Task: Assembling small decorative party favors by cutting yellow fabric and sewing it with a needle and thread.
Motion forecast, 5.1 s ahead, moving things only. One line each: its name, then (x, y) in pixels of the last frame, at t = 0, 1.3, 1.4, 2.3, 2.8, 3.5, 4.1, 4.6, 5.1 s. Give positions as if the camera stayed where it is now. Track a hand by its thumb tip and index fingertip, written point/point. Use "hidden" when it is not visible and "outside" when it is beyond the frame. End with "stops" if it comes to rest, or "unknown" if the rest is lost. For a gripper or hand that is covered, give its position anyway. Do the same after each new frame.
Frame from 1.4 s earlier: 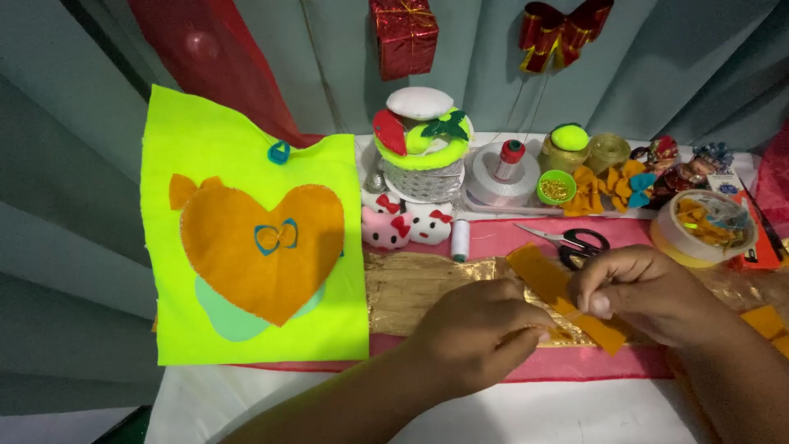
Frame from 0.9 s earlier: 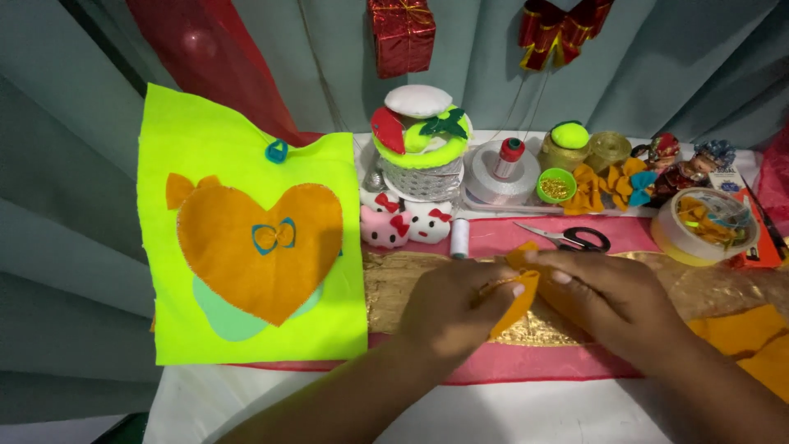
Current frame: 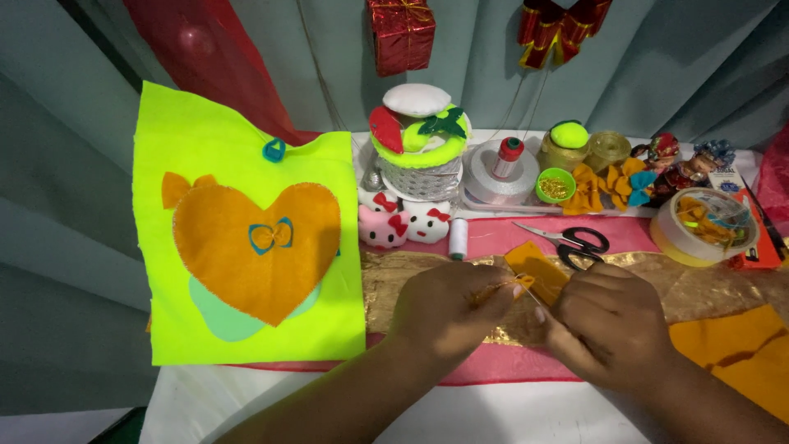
folded yellow-orange felt piece: (520, 285) (547, 325) (546, 326) (541, 319) (542, 317) (544, 356) (552, 373) (552, 377) (540, 359)
sewing needle with white thread: (534, 297) (567, 278) (590, 265) (556, 322) (589, 295) (549, 295) (588, 235) (607, 208) (628, 198)
left hand: (510, 290)/(499, 301) (525, 317)/(509, 337) (529, 324)/(525, 327) (513, 317)/(497, 332) (517, 322)/(516, 320) (531, 353)/(533, 356) (535, 363)/(553, 363) (533, 370)/(541, 376) (530, 360)/(544, 362)
right hand: (537, 309)/(575, 334) (572, 248)/(567, 265) (600, 232)/(591, 238) (564, 327)/(567, 335) (600, 307)/(573, 295) (561, 282)/(550, 277) (601, 228)/(598, 223) (618, 202)/(615, 200) (642, 193)/(642, 192)

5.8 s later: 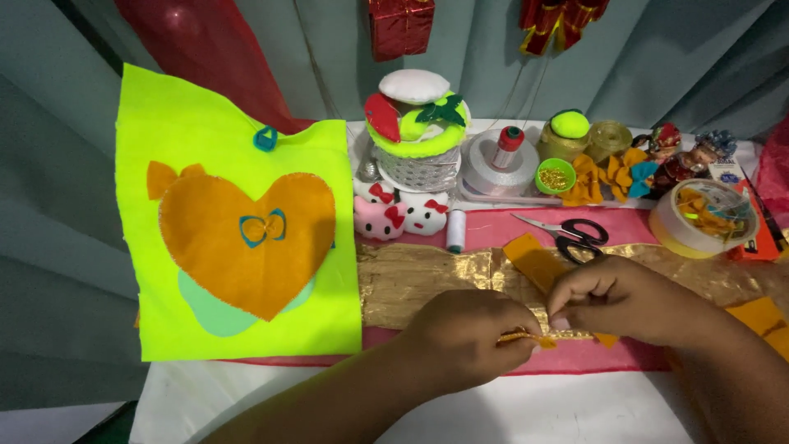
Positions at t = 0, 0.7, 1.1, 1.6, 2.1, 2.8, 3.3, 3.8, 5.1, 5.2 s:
folded yellow-orange felt piece: (530, 339) (547, 334) (504, 349) (494, 341) (486, 355) (479, 363) (481, 370) (482, 378) (487, 350) (487, 350)
sewing needle with white thread: (554, 327) (565, 291) (539, 271) (567, 254) (569, 235) (701, 183) (731, 236) (741, 215) (515, 291) (514, 291)
left hand: (528, 342)/(535, 339) (535, 335)/(544, 325) (508, 301)/(515, 306) (500, 280)/(484, 304) (511, 296)/(513, 301) (504, 302)/(500, 312) (500, 308)/(503, 318) (510, 322)/(512, 325) (500, 287)/(504, 298) (502, 288)/(502, 298)
right hand: (556, 321)/(550, 328) (567, 281)/(567, 286) (549, 267)/(544, 269) (581, 248)/(560, 251) (568, 247)/(548, 234) (779, 167)/(739, 175) outside outside (519, 299)/(545, 325) (520, 297)/(546, 324)

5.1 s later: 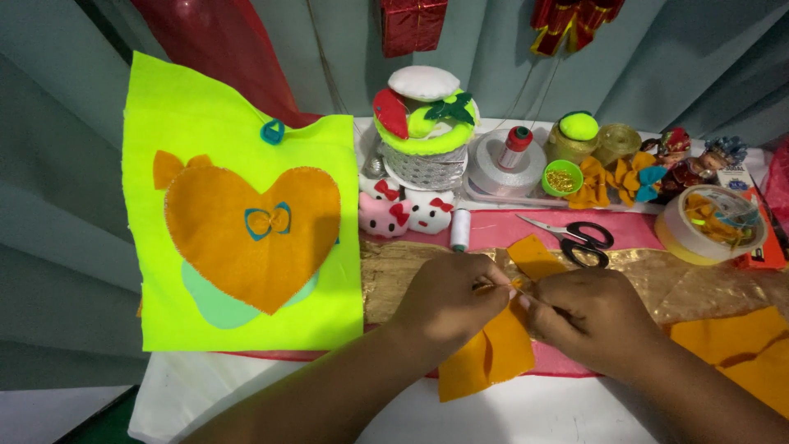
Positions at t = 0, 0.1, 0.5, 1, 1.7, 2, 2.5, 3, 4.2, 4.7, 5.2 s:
folded yellow-orange felt piece: (489, 350) (489, 350) (488, 351) (491, 355) (492, 352) (491, 354) (498, 360) (503, 373) (499, 366) (500, 375) (497, 393)
sewing needle with white thread: (519, 292) (519, 292) (518, 292) (520, 304) (525, 301) (524, 300) (527, 285) (579, 242) (533, 306) (553, 298) (560, 278)
left hand: (504, 288)/(507, 299) (506, 288)/(505, 299) (505, 291)/(506, 302) (515, 297)/(511, 308) (506, 290)/(508, 294) (513, 294)/(510, 304) (521, 309)/(524, 310) (529, 325)/(529, 325) (515, 305)/(514, 303) (528, 322)/(533, 310) (523, 346)/(543, 316)
right hand: (523, 300)/(549, 327) (524, 298)/(550, 327) (526, 299)/(552, 326) (520, 309)/(553, 325) (524, 337)/(528, 319) (525, 327)/(524, 314) (535, 290)/(523, 295) (571, 249)/(564, 256) (537, 316)/(530, 317) (570, 292)/(564, 293) (566, 270)/(566, 278)

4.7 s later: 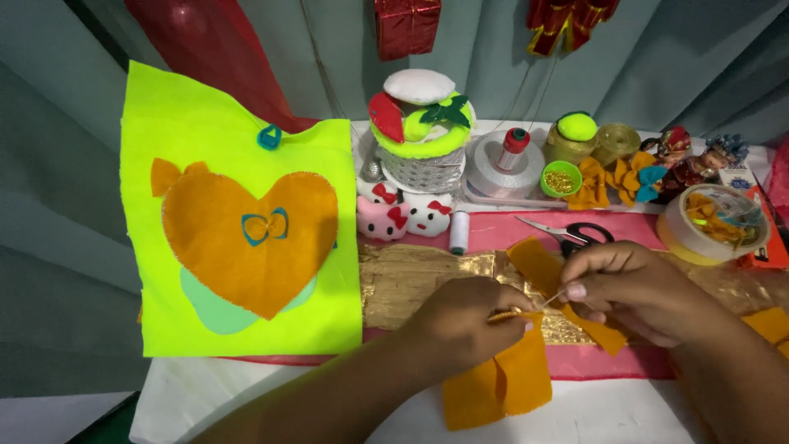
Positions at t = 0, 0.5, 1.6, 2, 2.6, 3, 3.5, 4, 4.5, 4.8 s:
folded yellow-orange felt piece: (501, 375) (498, 393) (486, 418) (485, 412) (495, 372) (501, 383) (492, 399) (484, 354) (490, 338) (490, 341)
sewing needle with white thread: (554, 297) (560, 277) (654, 186) (683, 178) (562, 244) (554, 259) (709, 187) (720, 188) (533, 292) (530, 289)
left hand: (528, 322)/(533, 309) (523, 346)/(544, 316) (539, 396)/(543, 386) (533, 390)/(535, 373) (528, 316)/(527, 317) (546, 334)/(550, 325) (539, 360)/(536, 340) (495, 285)/(504, 297) (504, 279)/(503, 297) (510, 288)/(503, 303)
right hand: (571, 291)/(565, 292) (567, 269)/(567, 278) (685, 171)/(638, 178) (709, 169)/(658, 177) (571, 237)/(568, 259) (554, 248)/(521, 272) (725, 181)/(732, 192) (743, 182)/(727, 204) (535, 295)/(556, 329) (532, 297)/(559, 329)

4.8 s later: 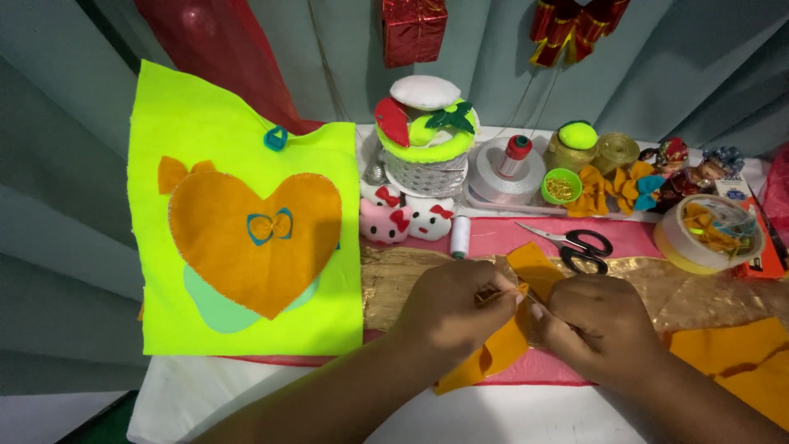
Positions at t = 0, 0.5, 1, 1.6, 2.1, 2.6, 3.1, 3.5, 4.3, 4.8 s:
folded yellow-orange felt piece: (492, 348) (493, 349) (494, 355) (496, 355) (502, 356) (518, 362) (512, 374) (508, 382) (501, 382) (500, 384)
sewing needle with white thread: (531, 297) (529, 298) (530, 303) (529, 307) (532, 293) (539, 300) (575, 264) (611, 241) (521, 305) (549, 302)
left hand: (511, 296)/(505, 310) (511, 298)/(506, 310) (516, 303)/(506, 317) (514, 302)/(506, 314) (524, 313)/(529, 314) (533, 327)/(523, 333) (540, 341)/(538, 339) (528, 352)/(550, 337) (533, 334)/(542, 326) (533, 341)/(546, 330)
right hand: (534, 305)/(560, 337) (531, 305)/(565, 335) (543, 311)/(562, 336) (533, 321)/(546, 334) (556, 297)/(525, 262) (538, 278)/(523, 302) (583, 248)/(568, 251) (619, 230)/(610, 238) (571, 303)/(539, 284) (553, 294)/(544, 296)

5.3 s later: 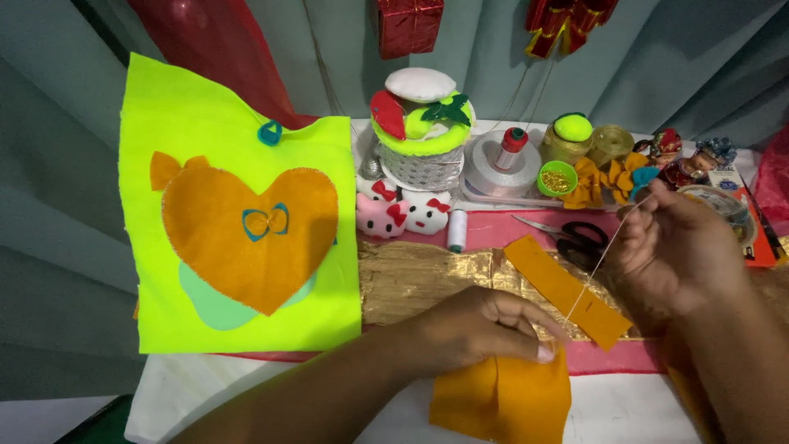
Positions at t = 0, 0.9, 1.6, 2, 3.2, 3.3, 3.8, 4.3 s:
folded yellow-orange felt piece: (503, 395) (497, 404) (490, 393) (495, 372) (493, 337) (494, 336) (493, 339) (492, 344)
sewing needle with white thread: (639, 201) (655, 190) (622, 187) (651, 190) (529, 287) (526, 288) (516, 281) (514, 278)
left hand: (546, 356)/(563, 338) (539, 375)/(543, 357) (539, 347)/(539, 346) (539, 328)/(539, 326) (509, 278)/(504, 288) (509, 281)/(512, 283) (504, 279)/(506, 280) (502, 279)/(495, 295)
right hand: (650, 187)/(653, 203) (671, 183)/(660, 199) (640, 185)/(629, 183) (671, 182)/(661, 189) (533, 287)/(528, 284) (533, 290)/(536, 303) (543, 287)/(527, 293) (532, 293)/(528, 291)

